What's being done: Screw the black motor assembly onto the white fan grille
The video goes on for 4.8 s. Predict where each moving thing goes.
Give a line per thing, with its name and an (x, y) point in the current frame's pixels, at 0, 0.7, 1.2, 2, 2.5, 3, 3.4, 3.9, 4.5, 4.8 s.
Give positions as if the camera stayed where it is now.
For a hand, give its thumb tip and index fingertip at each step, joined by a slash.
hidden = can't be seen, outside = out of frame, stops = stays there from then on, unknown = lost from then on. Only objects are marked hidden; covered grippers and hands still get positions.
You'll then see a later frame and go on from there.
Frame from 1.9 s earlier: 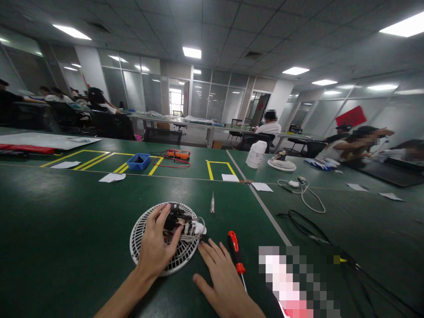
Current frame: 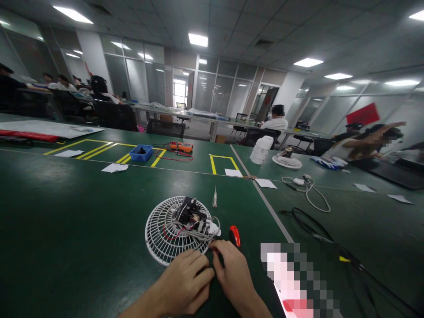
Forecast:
small metal screw: hidden (220, 248) (217, 253) (212, 260) (199, 273) (200, 271) hidden hidden hidden hidden
left hand: (205, 281)/(210, 281) (200, 259)/(202, 256) (200, 266)/(205, 262) (199, 267)/(211, 262) (195, 271)/(201, 271) (197, 271)/(200, 273) (199, 266)/(203, 268) (200, 264)/(199, 271) (199, 268)/(200, 271) (198, 269)/(197, 275)
right hand: (218, 252)/(208, 251) (224, 248)/(224, 255) (219, 251)/(229, 252) (212, 262)/(217, 255) (228, 260)/(234, 264) (238, 238)/(236, 268) (234, 236)/(219, 245) (231, 237)/(219, 231) (224, 250)/(227, 255) (232, 237)/(233, 252)

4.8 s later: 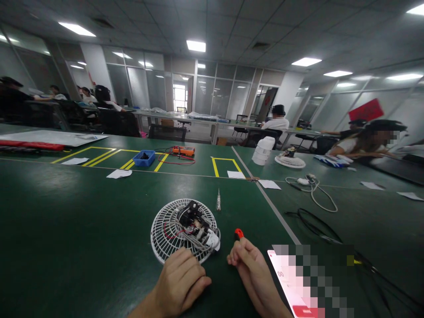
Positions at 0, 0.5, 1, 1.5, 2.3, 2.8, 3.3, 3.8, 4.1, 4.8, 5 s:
red and black screwdriver: (246, 260) (246, 260) (246, 260) (246, 260) (243, 262) (243, 262) (236, 256) (245, 249) (242, 250) (241, 255) (241, 257)
left hand: (205, 274)/(204, 281) (200, 275)/(198, 286) (197, 269)/(203, 266) (196, 260)/(202, 260) (200, 259)/(206, 261) (199, 258)/(205, 260) (198, 256)/(202, 259) (201, 256)/(198, 261) (202, 256)/(199, 261) (203, 267)/(207, 246) (200, 271)/(209, 246)
right hand: (238, 240)/(239, 256) (243, 238)/(243, 240) (243, 238)/(249, 234) (240, 248)/(238, 232) (239, 251)/(236, 233) (237, 247)/(236, 236) (243, 240)/(249, 223) (252, 236)/(260, 229) (248, 238)/(258, 229) (248, 245)/(260, 229) (250, 247)/(261, 230)

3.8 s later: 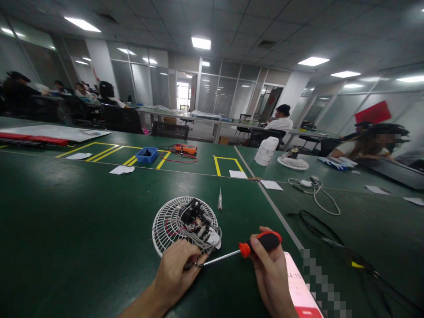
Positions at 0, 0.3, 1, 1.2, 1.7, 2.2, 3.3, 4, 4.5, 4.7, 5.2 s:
red and black screwdriver: (247, 249) (244, 250) (243, 255) (243, 257) (240, 257) (246, 247) (245, 242) (242, 240) (254, 236) stops
small metal screw: (198, 266) (194, 267) hidden hidden hidden (205, 252) (204, 246) (204, 243) (217, 223) stops
left hand: (202, 254)/(199, 259) (203, 254)/(200, 259) (204, 265)/(208, 245) (201, 269)/(210, 245) (200, 260)/(211, 243) (203, 253)/(201, 238) (198, 249)/(205, 243) (199, 246)/(203, 243) (193, 241)/(186, 214) (189, 231)/(180, 206) (189, 231)/(179, 207)
right hand: (254, 237)/(262, 229) (250, 239)/(260, 229) (250, 245)/(263, 230) (252, 248)/(263, 231) (246, 248)/(261, 235) (253, 235)/(262, 237) (255, 235)/(259, 237) (254, 235)/(253, 231) (263, 233)/(266, 237) (262, 233)/(266, 236) (259, 232)/(263, 236)

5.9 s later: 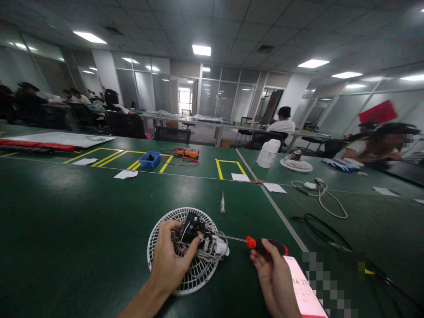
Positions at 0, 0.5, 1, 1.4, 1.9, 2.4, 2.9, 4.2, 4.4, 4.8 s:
left hand: (195, 236)/(181, 224) (196, 236)/(180, 226) (196, 237)/(185, 216) stops
right hand: (260, 237)/(265, 242) (256, 238)/(261, 243) (262, 240)/(264, 237) (266, 238)/(265, 237) (268, 238)/(265, 237) (269, 236)/(270, 234) (261, 237)/(268, 236) (267, 238)/(270, 235) (262, 238)/(268, 235) (258, 238)/(266, 234)

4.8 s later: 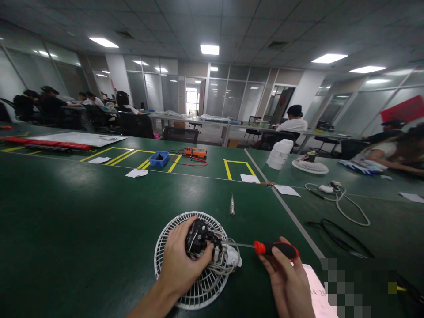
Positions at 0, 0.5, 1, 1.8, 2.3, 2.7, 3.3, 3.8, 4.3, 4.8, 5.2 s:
right hand: (272, 244)/(280, 240) (271, 243)/(278, 240) (274, 243)/(277, 238) (284, 249)/(278, 237) (267, 240)/(270, 252) (268, 243)/(271, 255) (263, 245)/(270, 251) (275, 243)/(275, 246) (270, 245)/(273, 242) (267, 245)/(269, 238) (264, 246)/(269, 240)

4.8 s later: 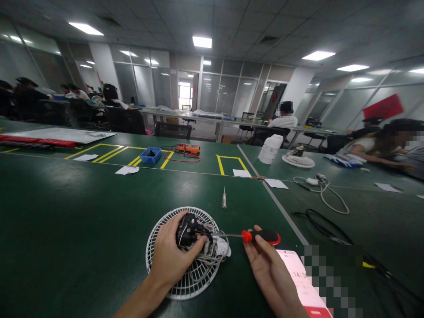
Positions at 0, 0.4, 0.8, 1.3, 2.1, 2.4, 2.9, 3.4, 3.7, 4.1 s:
right hand: (256, 234)/(258, 228) (253, 235)/(258, 230) (256, 236)/(261, 227) (261, 233)/(262, 228) (256, 234)/(257, 226) (261, 230)/(260, 234) (259, 232)/(259, 227) (259, 234)/(261, 226) (263, 231)/(262, 223) (263, 230)/(261, 223)

